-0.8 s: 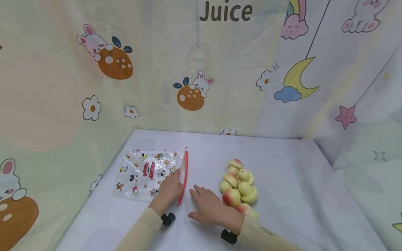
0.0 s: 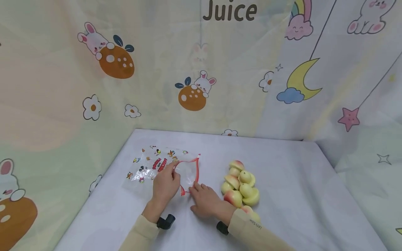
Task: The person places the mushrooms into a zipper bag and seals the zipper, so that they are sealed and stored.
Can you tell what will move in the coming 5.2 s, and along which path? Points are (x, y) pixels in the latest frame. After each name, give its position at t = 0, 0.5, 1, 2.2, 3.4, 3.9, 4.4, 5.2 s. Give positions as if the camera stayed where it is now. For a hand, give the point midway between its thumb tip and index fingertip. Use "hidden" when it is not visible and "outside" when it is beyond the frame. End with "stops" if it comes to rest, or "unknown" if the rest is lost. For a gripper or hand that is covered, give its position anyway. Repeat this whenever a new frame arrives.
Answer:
clear cartoon-print zipper bag: (161, 171) (164, 170) (165, 170) (167, 175) stops
red-capped yellow toy mushroom: (251, 213) (251, 213) (251, 213) (237, 218) (197, 181) (195, 179) stops
left hand: (179, 168) (181, 167) (184, 167) (189, 174) (188, 174) (188, 174) (188, 173) (185, 171)
right hand: (190, 200) (193, 198) (240, 194) (238, 218) (198, 182) (193, 180) (195, 180) (235, 185)

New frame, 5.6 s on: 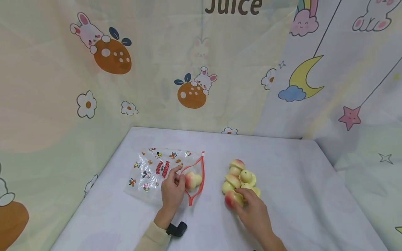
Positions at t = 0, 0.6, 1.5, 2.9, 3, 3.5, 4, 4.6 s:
red-capped yellow toy mushroom: (234, 200) (232, 207) (218, 206) (199, 185) (198, 185) (194, 183) stops
right hand: (236, 199) (232, 208) (219, 209) (198, 187) (198, 187) (194, 185) (194, 184) (205, 184)

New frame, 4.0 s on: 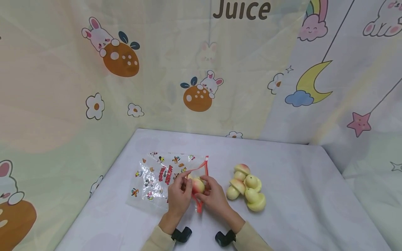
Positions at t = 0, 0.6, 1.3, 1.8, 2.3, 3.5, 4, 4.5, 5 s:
red-capped yellow toy mushroom: (255, 199) (255, 199) (255, 199) (255, 199) (256, 200) (247, 199) (222, 198) (211, 191) (206, 188)
right hand: (199, 187) (210, 188) (251, 186) (262, 194) (259, 197) (247, 201) (223, 202) (212, 194) (208, 191)

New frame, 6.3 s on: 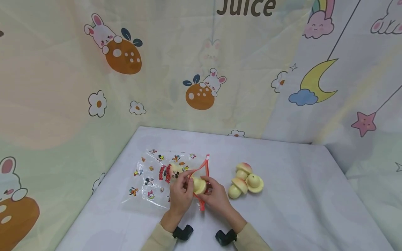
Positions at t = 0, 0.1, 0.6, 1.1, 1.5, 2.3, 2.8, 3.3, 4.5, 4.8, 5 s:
red-capped yellow toy mushroom: (237, 188) (237, 188) (237, 188) (237, 188) (238, 188) (231, 193) (227, 194) (223, 190) (200, 185) stops
right hand: (200, 187) (200, 187) (210, 186) (235, 187) (244, 188) (235, 194) (230, 195) (226, 190) (201, 186) stops

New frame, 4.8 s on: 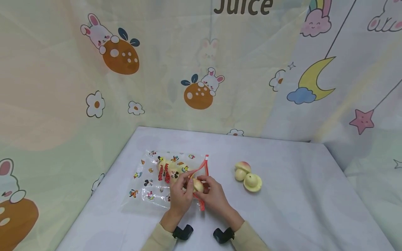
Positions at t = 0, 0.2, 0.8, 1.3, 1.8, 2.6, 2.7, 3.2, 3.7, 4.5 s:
red-capped yellow toy mushroom: (252, 183) (252, 183) (252, 183) (252, 183) (252, 181) (245, 183) (242, 184) (213, 188) (202, 186) (199, 185)
right hand: (197, 186) (199, 186) (221, 177) (247, 175) (252, 181) (246, 185) (242, 186) (212, 190) (203, 189) (200, 187)

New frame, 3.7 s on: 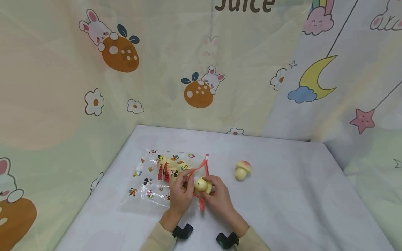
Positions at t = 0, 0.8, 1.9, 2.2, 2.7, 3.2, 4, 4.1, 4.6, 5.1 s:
red-capped yellow toy mushroom: (242, 170) (242, 170) (243, 170) (242, 170) (240, 171) (228, 177) (212, 183) (210, 183) (203, 182) (199, 182)
right hand: (203, 188) (200, 186) (248, 167) (246, 167) (243, 168) (231, 176) (213, 182) (212, 182) (203, 182) (197, 183)

